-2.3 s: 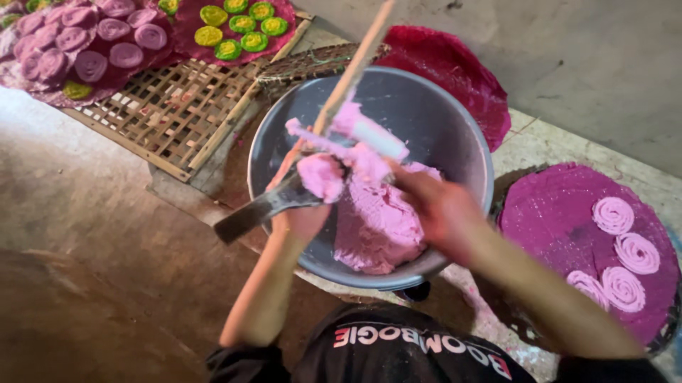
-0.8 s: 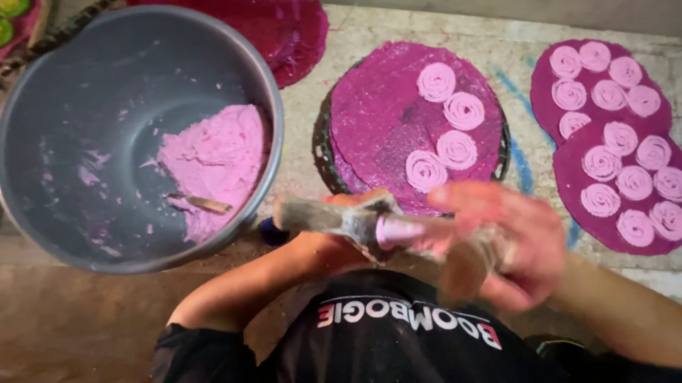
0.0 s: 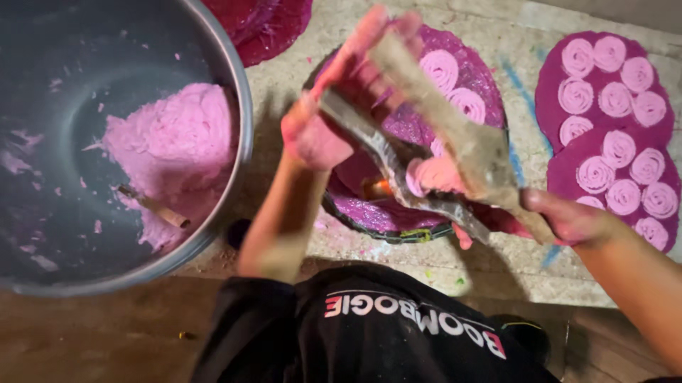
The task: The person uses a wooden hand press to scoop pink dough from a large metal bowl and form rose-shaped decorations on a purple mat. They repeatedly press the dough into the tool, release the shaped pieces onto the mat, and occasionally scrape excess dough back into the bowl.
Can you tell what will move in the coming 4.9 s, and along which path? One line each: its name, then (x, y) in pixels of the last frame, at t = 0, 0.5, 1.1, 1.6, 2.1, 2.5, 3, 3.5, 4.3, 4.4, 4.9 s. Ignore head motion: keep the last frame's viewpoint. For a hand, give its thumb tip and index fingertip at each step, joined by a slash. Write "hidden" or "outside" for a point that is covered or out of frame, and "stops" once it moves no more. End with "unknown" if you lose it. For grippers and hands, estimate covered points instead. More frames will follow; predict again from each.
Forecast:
wooden hand dough press: (448, 165) (423, 152) (413, 144) (438, 156) (474, 120) (464, 135) (415, 157) (389, 142) (379, 151) (392, 157) (375, 126)
left hand: (323, 143)/(404, 44) (319, 96)/(340, 60) (290, 75)/(329, 56) (337, 104)/(362, 109) (364, 172)/(370, 149) (260, 156)/(250, 125) (311, 101)/(335, 74) (273, 69)/(303, 61) (254, 62)/(286, 56) (272, 68)/(301, 61) (252, 35)/(282, 29)
right hand: (518, 199)/(474, 201) (490, 170)/(456, 194) (476, 164)/(454, 177) (499, 179)/(459, 201) (529, 159)/(485, 146) (536, 164)/(479, 166) (479, 175)/(450, 196) (443, 160)/(430, 185) (440, 168)/(422, 199) (455, 171)/(435, 207) (433, 145)/(417, 166)

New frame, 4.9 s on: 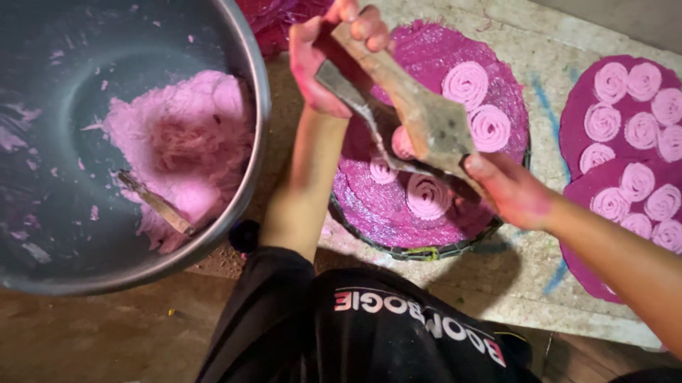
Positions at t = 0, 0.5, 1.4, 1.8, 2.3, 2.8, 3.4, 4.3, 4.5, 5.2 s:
wooden hand dough press: (421, 133) (464, 158) (452, 166) (461, 125) (484, 127) (488, 132) (533, 161) (539, 157) (542, 161) (438, 164)
round tray covered with purple mat: (426, 138) (426, 138) (426, 138) (426, 138) (426, 138) (426, 138) (439, 147) (428, 137) (430, 136) (432, 142)
left hand: (313, 21)/(347, 19) (365, 54)/(398, 53) (356, 62)/(388, 62) (362, 14)/(403, 24) (419, 135)/(430, 114) (380, 139)/(387, 128) (369, 150)/(387, 136) (371, 185)/(385, 160) (379, 195)/(393, 171) (327, 84)/(395, 55)
right hand: (474, 160)/(449, 176) (519, 179)/(493, 214) (505, 187)/(480, 221) (511, 157)/(482, 174) (533, 156)/(505, 175) (539, 176)/(491, 181) (579, 215)/(509, 189) (591, 212)/(510, 185) (594, 218)/(511, 188) (484, 175)/(455, 200)

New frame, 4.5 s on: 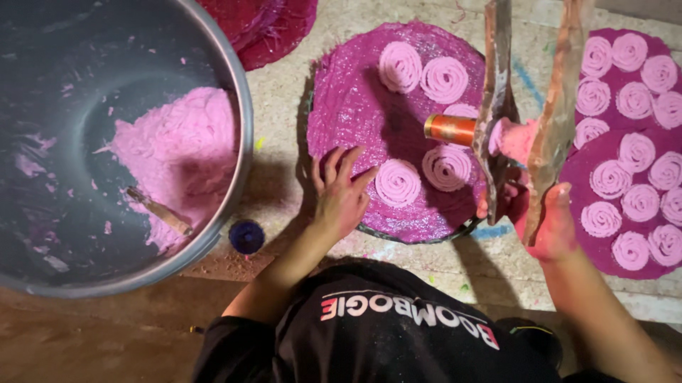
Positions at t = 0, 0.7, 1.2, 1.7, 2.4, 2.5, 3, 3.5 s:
wooden hand dough press: (515, 138) (409, 157) (383, 140) (387, 134) (402, 131) (395, 120) (380, 156) (361, 112)
left hand: (366, 194)/(376, 170) (281, 95)/(343, 58) (273, 86)/(298, 84) (266, 82)/(296, 78) (276, 71)/(312, 69) (270, 54)/(308, 53) (248, 91)/(286, 91) (231, 42)/(271, 49)
right hand: (572, 189)/(492, 170) (462, 160)/(439, 190) (426, 147)/(433, 182) (440, 143)/(444, 175) (455, 138)/(458, 177) (447, 128)/(447, 158) (434, 157)/(431, 191) (414, 124)/(416, 144)

